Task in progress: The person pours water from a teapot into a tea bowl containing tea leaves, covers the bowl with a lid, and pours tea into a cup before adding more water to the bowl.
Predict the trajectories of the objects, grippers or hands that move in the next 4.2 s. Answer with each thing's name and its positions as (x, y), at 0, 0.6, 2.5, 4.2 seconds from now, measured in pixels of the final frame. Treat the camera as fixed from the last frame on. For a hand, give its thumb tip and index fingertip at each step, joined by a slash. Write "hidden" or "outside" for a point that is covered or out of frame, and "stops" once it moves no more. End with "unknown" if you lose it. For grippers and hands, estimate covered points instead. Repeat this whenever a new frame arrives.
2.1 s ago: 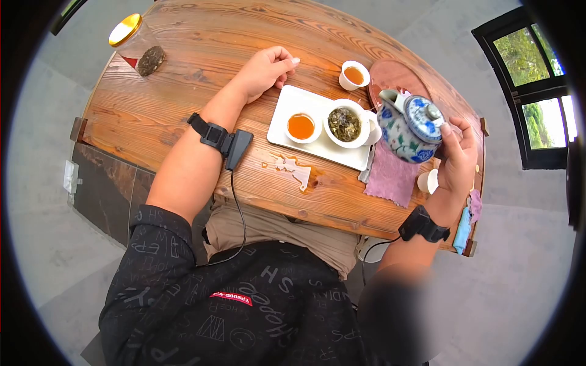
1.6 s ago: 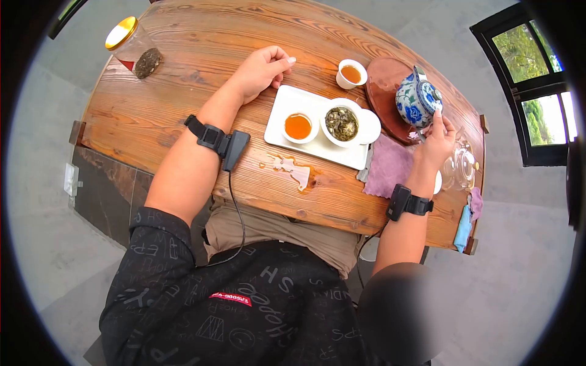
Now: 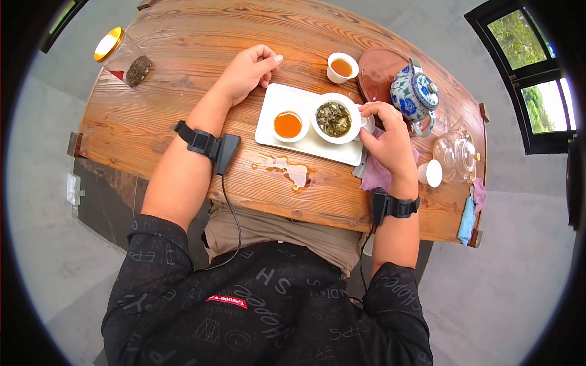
white tea bowl lid: (367, 122) (368, 116) (333, 116) (333, 116)
right hand: (363, 129)/(365, 115) (371, 122)/(383, 108) (340, 121)/(343, 113) (340, 119)/(342, 114)

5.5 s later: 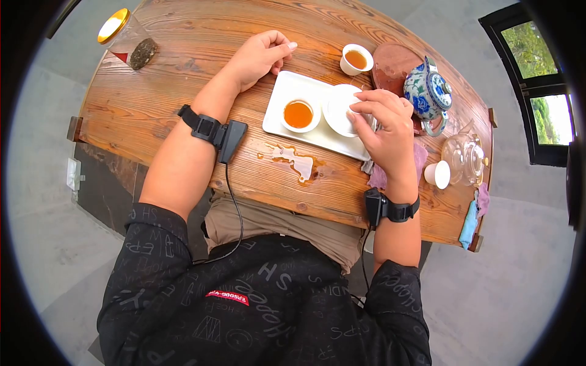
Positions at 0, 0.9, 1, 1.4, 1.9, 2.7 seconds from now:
white tea bowl (gaiwan): (344, 112) (349, 113) (349, 113) (405, 142) (465, 200) (461, 190)
white tea bowl lid: (346, 108) (352, 109) (352, 110) (408, 139) (467, 199) (464, 191)
right hand: (356, 114)/(359, 112) (338, 132)/(356, 109) (339, 131)/(357, 110) (390, 159)/(416, 139) (451, 209)/(473, 198) (452, 201)/(467, 187)

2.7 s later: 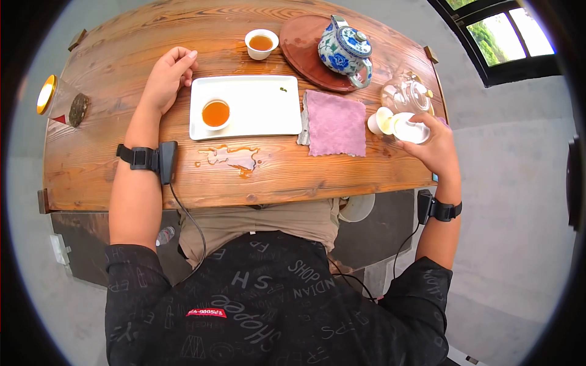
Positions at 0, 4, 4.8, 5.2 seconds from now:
white tea bowl (gaiwan): (407, 128) (401, 121) (352, 107) (279, 91)
white tea bowl lid: (412, 128) (406, 120) (360, 106) (280, 87)
right hand: (403, 142)/(415, 123) (411, 132)/(405, 111) (347, 130)/(370, 101) (272, 115)/(288, 85)

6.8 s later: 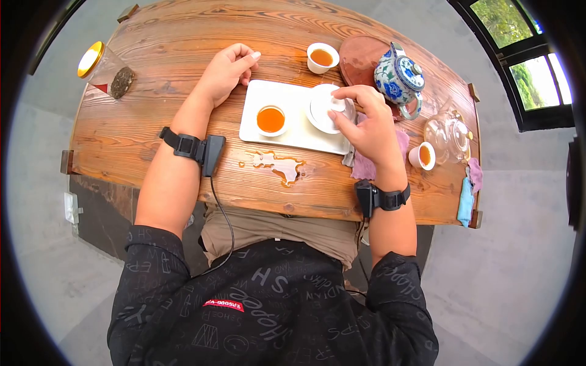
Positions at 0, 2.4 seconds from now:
white tea bowl lid: (331, 104) (342, 148)
right hand: (334, 113)/(340, 98) (348, 154)/(364, 137)

